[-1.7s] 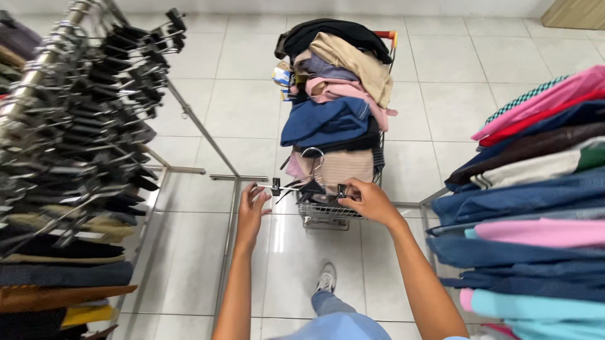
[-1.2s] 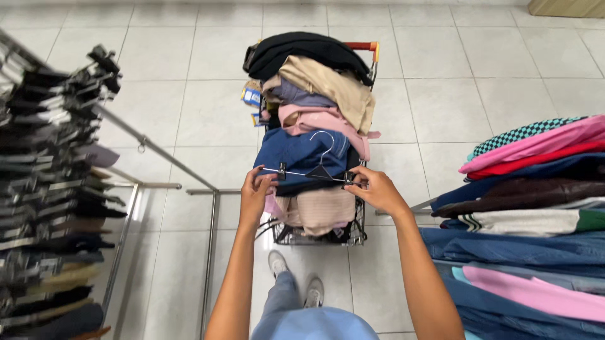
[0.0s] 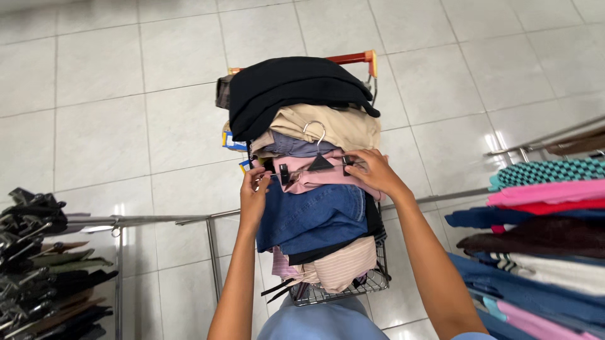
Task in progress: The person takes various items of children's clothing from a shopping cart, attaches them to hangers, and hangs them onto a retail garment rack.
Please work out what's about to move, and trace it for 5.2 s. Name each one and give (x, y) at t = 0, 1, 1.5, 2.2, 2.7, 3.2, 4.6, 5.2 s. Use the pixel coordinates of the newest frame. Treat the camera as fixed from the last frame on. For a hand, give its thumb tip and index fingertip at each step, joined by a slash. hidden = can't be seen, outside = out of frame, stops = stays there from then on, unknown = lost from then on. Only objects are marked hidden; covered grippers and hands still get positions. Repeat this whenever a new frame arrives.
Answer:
black children's jeans with Daisy Duck patch: (293, 89) (283, 83) (281, 84) (289, 79) (297, 140) (304, 260) outside outside
left hand: (267, 176)/(263, 169) (290, 119)/(289, 108) (296, 126)/(289, 115) (307, 127)/(297, 109) (300, 188)/(303, 174) (361, 324)/(331, 280) outside outside
right hand: (345, 169)/(343, 155) (309, 94)/(295, 74) (305, 94)/(295, 73) (326, 86)/(308, 66) (345, 160)/(315, 138) (354, 289)/(346, 276) outside outside

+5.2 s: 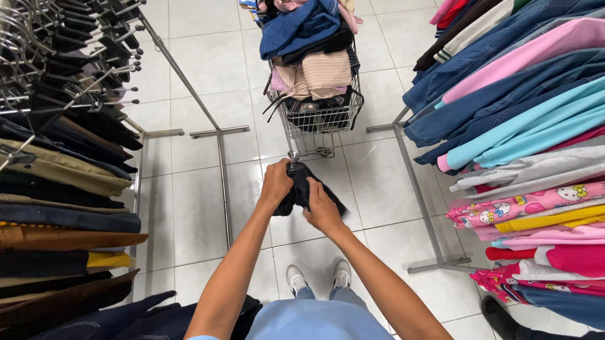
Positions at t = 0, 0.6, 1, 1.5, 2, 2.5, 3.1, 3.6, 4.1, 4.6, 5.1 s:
black children's jeans with Daisy Duck patch: (302, 189) (320, 192) (328, 195) (324, 199) (311, 198) (317, 174) (325, 68) (319, 15) (313, 36) (313, 35) (310, 21)
left hand: (288, 177)/(292, 165) (290, 206)/(287, 177) (291, 194)/(280, 187) (290, 203)/(287, 195) (274, 189)/(272, 187) (279, 177)/(271, 156) (284, 59)/(278, 51) outside (287, 17)/(283, 21) (286, 15)/(280, 15) (284, 7)/(278, 5)
right hand: (306, 209)/(308, 177) (332, 171)/(331, 158) (356, 168)/(359, 163) (354, 186)/(352, 179) (359, 189)/(362, 181) (356, 149)/(360, 141) (367, 37)/(366, 33) outside outside outside outside

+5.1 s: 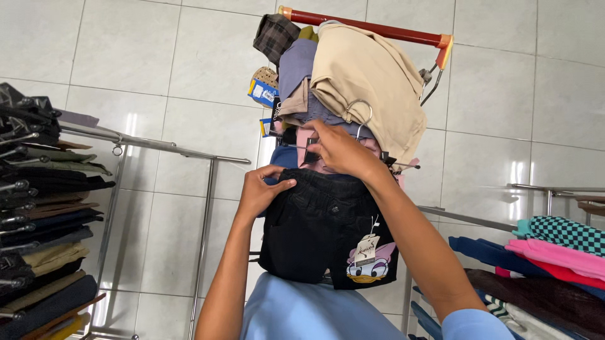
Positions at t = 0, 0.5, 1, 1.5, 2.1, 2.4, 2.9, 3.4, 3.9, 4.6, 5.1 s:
metal clip hanger with black clips: (352, 146) (350, 156) (345, 166) (343, 169) (341, 172) (335, 167) (332, 169) (338, 170) (332, 171) (334, 172) (337, 169)
black children's jeans with Daisy Duck patch: (326, 227) (323, 229) (325, 232) (335, 233) (344, 235) stops
left hand: (296, 184)/(290, 173) (295, 185)/(285, 172) (298, 182)/(288, 169) (327, 157)/(324, 144) (386, 186)/(379, 178) (410, 168)/(381, 166) (411, 152)/(381, 162) (425, 155)/(386, 163) (410, 149)/(382, 159) stops
right hand: (308, 150)/(306, 134) (298, 159)/(300, 150) (291, 164)/(295, 159) (392, 179)/(400, 160) (387, 205)/(393, 196) (388, 199)/(392, 194) (386, 192)/(391, 193) (388, 197)/(394, 196) (387, 198)/(390, 195) (389, 195)/(392, 197) (386, 192)/(390, 192)

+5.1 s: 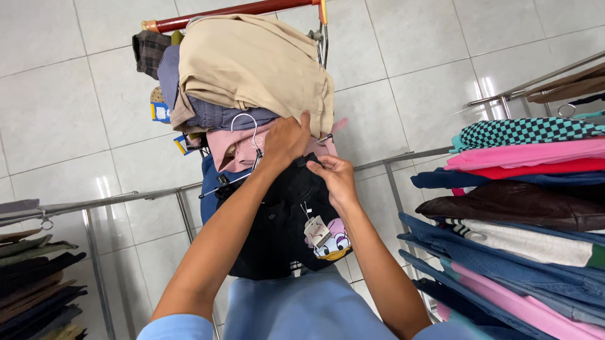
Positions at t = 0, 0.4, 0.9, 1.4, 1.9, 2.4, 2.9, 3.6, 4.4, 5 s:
metal clip hanger with black clips: (259, 161) (259, 162) (266, 163) (263, 174) (259, 192) outside outside outside outside outside
black children's jeans with Daisy Duck patch: (285, 222) (283, 223) (286, 224) (281, 229) (274, 244) (265, 339) outside outside outside outside
left hand: (308, 113)/(295, 131) (308, 115)/(296, 133) (308, 123)/(294, 138) (217, 199)/(199, 190) (199, 243)/(195, 237) outside outside outside outside outside
right hand: (308, 164)/(313, 162) (306, 165)/(309, 164) (314, 160)/(314, 157) (285, 158)/(284, 142) (267, 201)/(270, 190) outside/(265, 337) outside outside outside outside

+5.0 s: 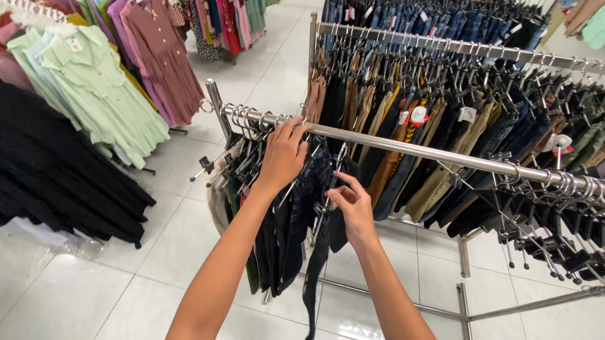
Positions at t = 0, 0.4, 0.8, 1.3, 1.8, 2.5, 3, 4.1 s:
metal clip hanger with black clips: (331, 187) (314, 165) (308, 159) (304, 164) stops
black children's jeans with Daisy Duck patch: (323, 236) (306, 222) (307, 216) (313, 205) (307, 207) (309, 205) (307, 203) (309, 212)
left hand: (306, 141)/(311, 129) (310, 130)/(309, 113) (308, 131)/(302, 110) (279, 171)/(279, 163) (291, 232)/(277, 236) (288, 238)/(280, 243) (291, 253)/(283, 255) (290, 269)/(283, 271)
right hand: (327, 192)/(334, 171) (316, 166)/(325, 149) (312, 160)/(318, 144) (336, 186)/(338, 183) (325, 228)/(327, 225) (325, 236)/(332, 228) (322, 250)/(322, 241) (318, 259)/(316, 249)

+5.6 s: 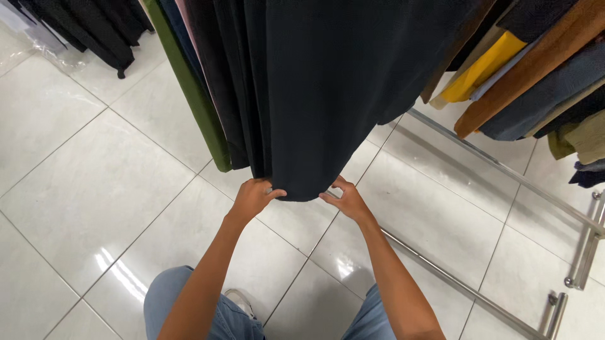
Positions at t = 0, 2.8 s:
black children's jeans with Daisy Duck patch: (336, 90) outside
left hand: (286, 192)/(266, 196) (360, 306)/(341, 328)
right hand: (318, 196)/(320, 188) outside

